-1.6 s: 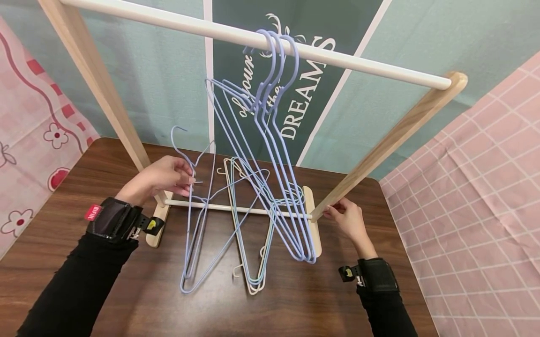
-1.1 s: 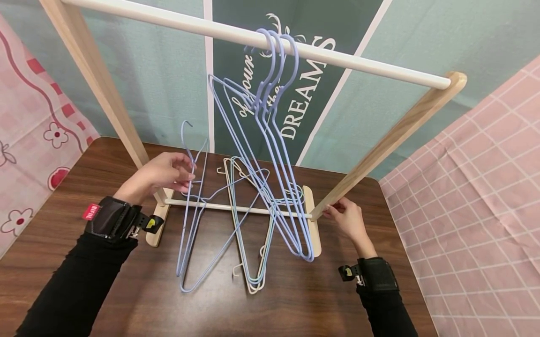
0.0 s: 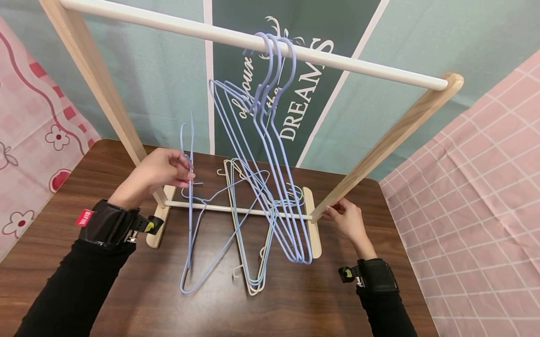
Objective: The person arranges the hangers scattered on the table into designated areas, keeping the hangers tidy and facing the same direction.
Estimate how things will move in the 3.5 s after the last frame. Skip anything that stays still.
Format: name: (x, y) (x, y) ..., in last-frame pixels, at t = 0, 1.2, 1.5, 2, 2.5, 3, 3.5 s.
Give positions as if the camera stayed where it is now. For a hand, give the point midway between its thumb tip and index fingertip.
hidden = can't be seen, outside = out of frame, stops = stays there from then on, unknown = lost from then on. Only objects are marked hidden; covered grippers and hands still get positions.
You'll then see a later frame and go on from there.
light blue hanger: (191, 187) (185, 173) (184, 169) (189, 158) (203, 142) (215, 131) (224, 120)
left hand: (194, 174) (190, 166) (189, 162) (195, 153) (211, 137) (227, 126) (235, 111)

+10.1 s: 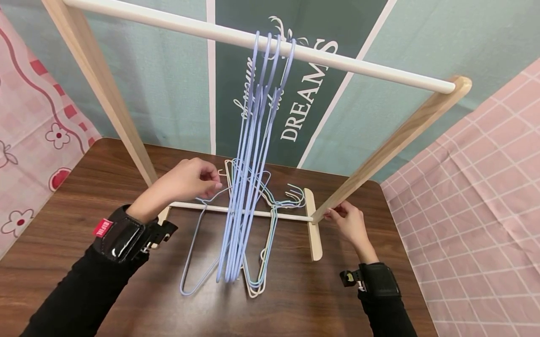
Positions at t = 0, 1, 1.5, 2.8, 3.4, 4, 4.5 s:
left hand: (221, 189) (202, 205) (202, 211) (207, 209) (208, 207) (212, 204) (215, 200)
right hand: (335, 210) (332, 222) (332, 217) (340, 203) stops

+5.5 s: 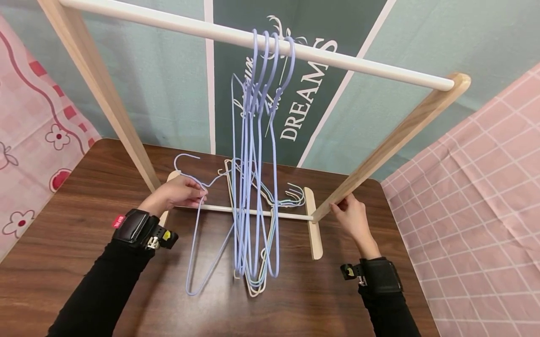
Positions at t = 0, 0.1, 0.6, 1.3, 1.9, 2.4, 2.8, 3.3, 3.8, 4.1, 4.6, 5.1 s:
light blue hanger: (217, 212) (216, 211) (204, 202) (190, 196) (184, 187) (186, 175) (186, 164) (188, 154) (196, 144) (202, 139) (212, 132) (217, 121)
left hand: (210, 195) (209, 195) (202, 193) (194, 187) (185, 179) (185, 168) (188, 161) (191, 152) (200, 144) (209, 136) (221, 126) (226, 114)

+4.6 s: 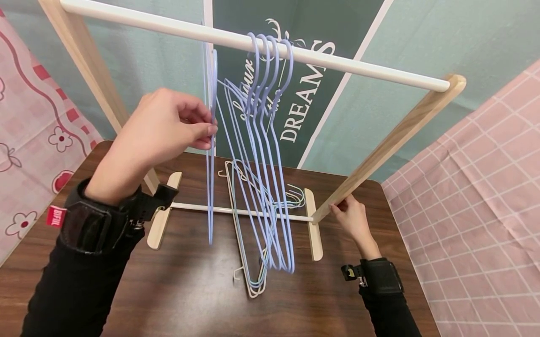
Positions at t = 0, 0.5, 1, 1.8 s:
light blue hanger: (210, 133) (215, 122) (221, 118) (229, 130)
left hand: (220, 127) (224, 116) (230, 114) (240, 110)

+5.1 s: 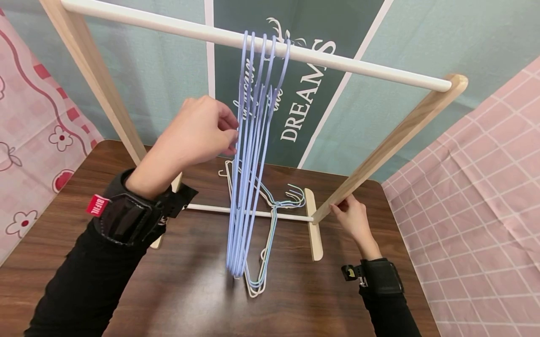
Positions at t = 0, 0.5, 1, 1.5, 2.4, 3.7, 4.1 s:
left hand: (240, 130) (232, 136) (214, 150) (198, 175) (162, 205) (162, 191) (163, 190)
right hand: (341, 203) (341, 202) (341, 202) (341, 203) (340, 203) (331, 220) (322, 222)

